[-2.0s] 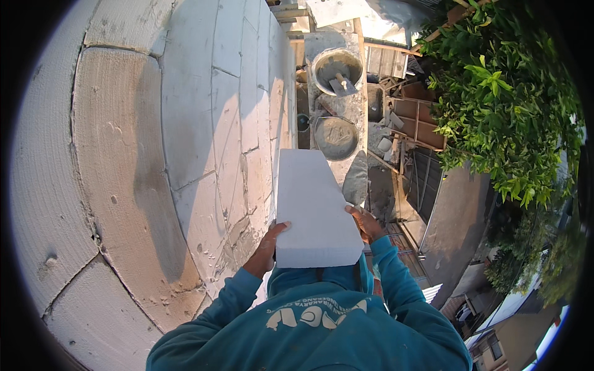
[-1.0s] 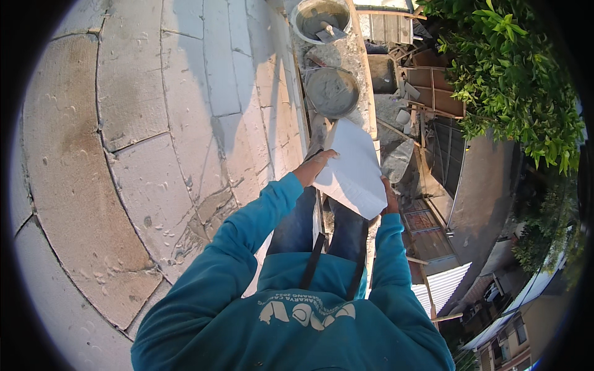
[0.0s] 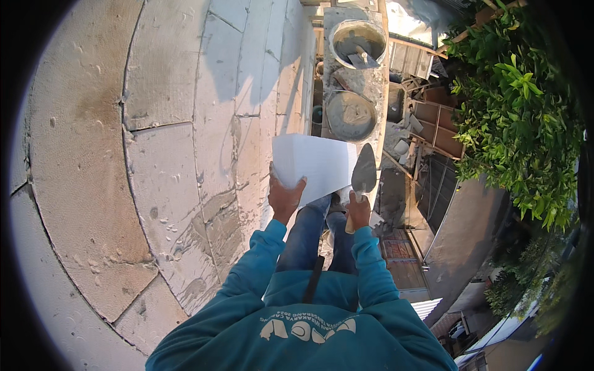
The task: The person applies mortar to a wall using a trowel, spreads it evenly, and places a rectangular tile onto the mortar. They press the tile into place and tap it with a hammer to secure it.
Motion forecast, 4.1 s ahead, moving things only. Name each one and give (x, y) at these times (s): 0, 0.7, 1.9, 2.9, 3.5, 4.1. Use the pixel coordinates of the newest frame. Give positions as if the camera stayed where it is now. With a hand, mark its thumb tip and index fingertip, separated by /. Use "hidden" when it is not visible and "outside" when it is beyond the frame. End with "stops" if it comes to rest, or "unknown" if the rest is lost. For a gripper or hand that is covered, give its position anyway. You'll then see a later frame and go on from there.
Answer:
pointed trowel with wooden handle: (362, 181) (361, 130) (392, 67) hidden hidden hidden
left hand: (304, 180)/(271, 165) (295, 188)/(264, 174) (319, 175)/(285, 166) stops
right hand: (348, 194)/(352, 198) (370, 145)/(374, 134) (395, 104)/(406, 93) unknown

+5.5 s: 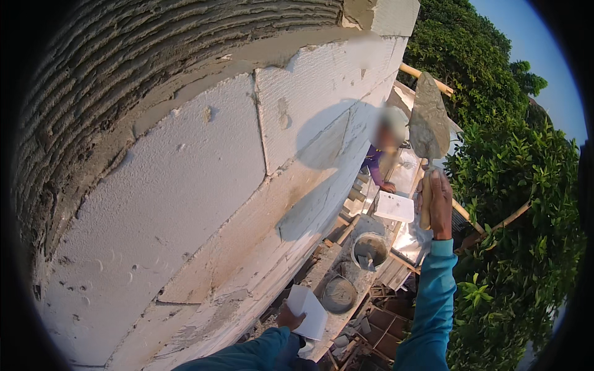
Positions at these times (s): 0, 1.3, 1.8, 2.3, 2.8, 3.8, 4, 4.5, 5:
white rectangular tile: (307, 312) (285, 322) (292, 323) (296, 323) (292, 324) (299, 321) (297, 322) (294, 324) (293, 323)
pointed trowel with wooden handle: (430, 137) (318, 346) (324, 354) (348, 301) (338, 311) (315, 346) (303, 329) (309, 341) (319, 356)
left hand: (306, 315)/(282, 299) (261, 320)/(247, 313) (260, 311)/(253, 306) (264, 314)/(255, 309) (259, 312)/(251, 309) (266, 309)/(260, 307) (265, 310)/(258, 307) (261, 311)/(252, 307) (260, 309)/(251, 305)
right hand: (435, 169)/(422, 171) (315, 336)/(307, 339) (317, 345)/(313, 352) (345, 313)/(352, 308) (340, 327)/(344, 323) (315, 361)/(319, 355) (309, 335)/(303, 342) (312, 353)/(318, 353) (317, 368)/(323, 366)

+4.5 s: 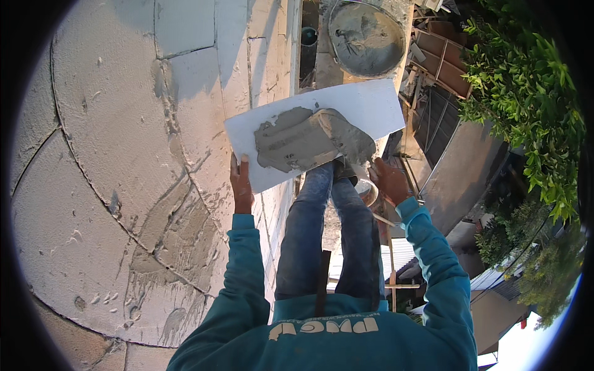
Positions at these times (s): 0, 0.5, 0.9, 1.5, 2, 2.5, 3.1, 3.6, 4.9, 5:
pointed trowel with wooden handle: (355, 148) (383, 151) (415, 62) (391, 105) (377, 140) (387, 126) (324, 155) (296, 185) (388, 150) (388, 153)
left hand: (245, 157)/(237, 149) (241, 154)/(236, 147) (240, 150)/(234, 142) (242, 154)/(233, 145) (243, 154)/(233, 144) (249, 158)/(230, 141) (254, 152)/(233, 135) (242, 147)/(240, 137) (226, 140)/(235, 133) (226, 141)/(236, 134)
right hand: (368, 172)/(376, 166) (387, 174)/(394, 165) (421, 83)/(428, 73) (406, 133)/(413, 121) (385, 163)/(383, 169) (401, 135)/(394, 148) (340, 170)/(332, 189) (314, 206)/(319, 205) (392, 165)/(397, 165) (392, 167)/(397, 166)

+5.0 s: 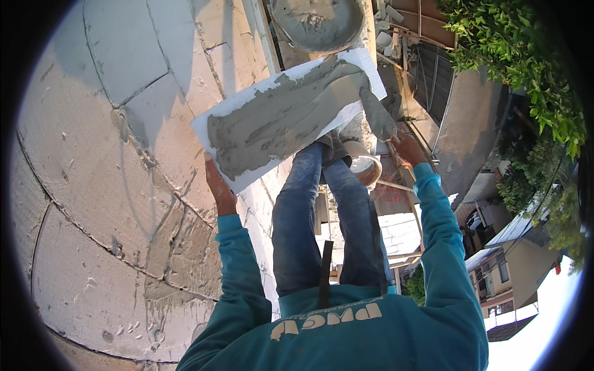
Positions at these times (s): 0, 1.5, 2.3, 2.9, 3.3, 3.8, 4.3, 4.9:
pointed trowel with wooden handle: (381, 121) (363, 86) (341, 133) (371, 58) (350, 19) (326, 102) (323, 158) (334, 20)
left hand: (206, 155)/(217, 144) (204, 151)/(214, 141) (210, 156)/(224, 145) (215, 158)/(227, 147) (218, 159)/(228, 147) (218, 157)/(228, 147) (217, 149)/(234, 142) (217, 158)/(227, 146)
right hand: (388, 134)/(394, 132) (365, 129)/(378, 119) (353, 156)/(339, 172) (380, 92)/(391, 79) (369, 38)/(370, 29) (355, 144)/(354, 121) (355, 184)/(349, 169) (348, 24)/(344, 11)

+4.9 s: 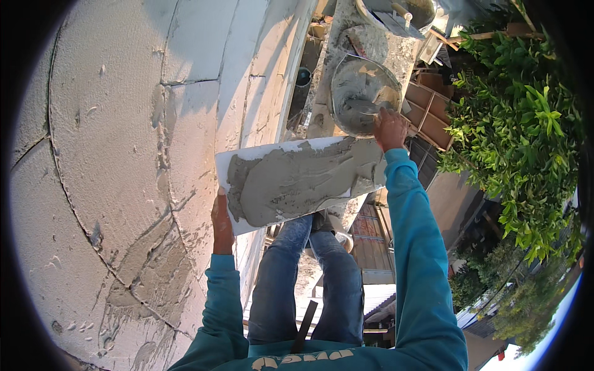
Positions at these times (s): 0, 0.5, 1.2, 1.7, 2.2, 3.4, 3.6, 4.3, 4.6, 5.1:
white rectangular tile: (302, 180) (301, 184) (301, 181) (301, 181) (297, 181) (307, 195) (313, 197) (314, 202) (312, 199) (311, 194)
rectangular notched trowel: (399, 22) (406, 11) (409, 19) (410, 181) (383, 177) (309, 209) (295, 223) (294, 237) (353, 201) (309, 215)
left hand: (219, 192)/(229, 184) (218, 201)/(226, 193) (216, 197)/(224, 189) (225, 190)/(223, 182) (217, 190)/(219, 180) (252, 209)/(239, 194) (250, 212)/(246, 196) (257, 214)/(253, 197) (250, 209)/(247, 192) (247, 209)/(239, 190)
right hand: (379, 118)/(381, 105) (401, 19)/(413, 11) (420, 10)/(418, 5) (426, 198)/(414, 185) (391, 189)/(385, 189) (316, 215)/(318, 217) (302, 227)/(307, 232) (302, 247)/(302, 243) (352, 210)/(348, 209) (324, 218)/(329, 215)

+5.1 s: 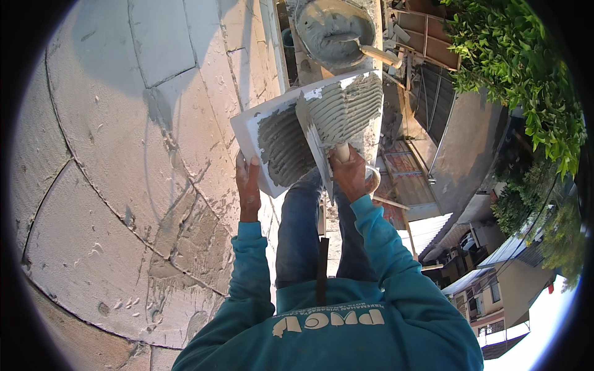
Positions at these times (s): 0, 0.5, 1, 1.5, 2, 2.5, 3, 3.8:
white rectangular tile: (311, 128) (304, 125) (305, 128) (312, 125) (301, 120) (297, 122) (294, 122) (311, 121)
rectangular notched trowel: (319, 150) (389, 107) (353, 122) (286, 179) (388, 122) (358, 117) (378, 103) (268, 176)
left hand: (254, 158)/(247, 146) (251, 159)/(237, 149) (254, 162)/(241, 149) (238, 157)/(247, 146) (230, 149)/(226, 141) (218, 152)/(217, 145) (217, 152)/(216, 147) (246, 163)/(245, 153)
right hand: (334, 150)/(339, 146) (394, 112)/(394, 116) (359, 127)/(361, 131) (298, 179)/(299, 177) (389, 129)/(385, 128) (371, 121)/(376, 118) (382, 107)/(382, 112) (292, 178)/(294, 167)

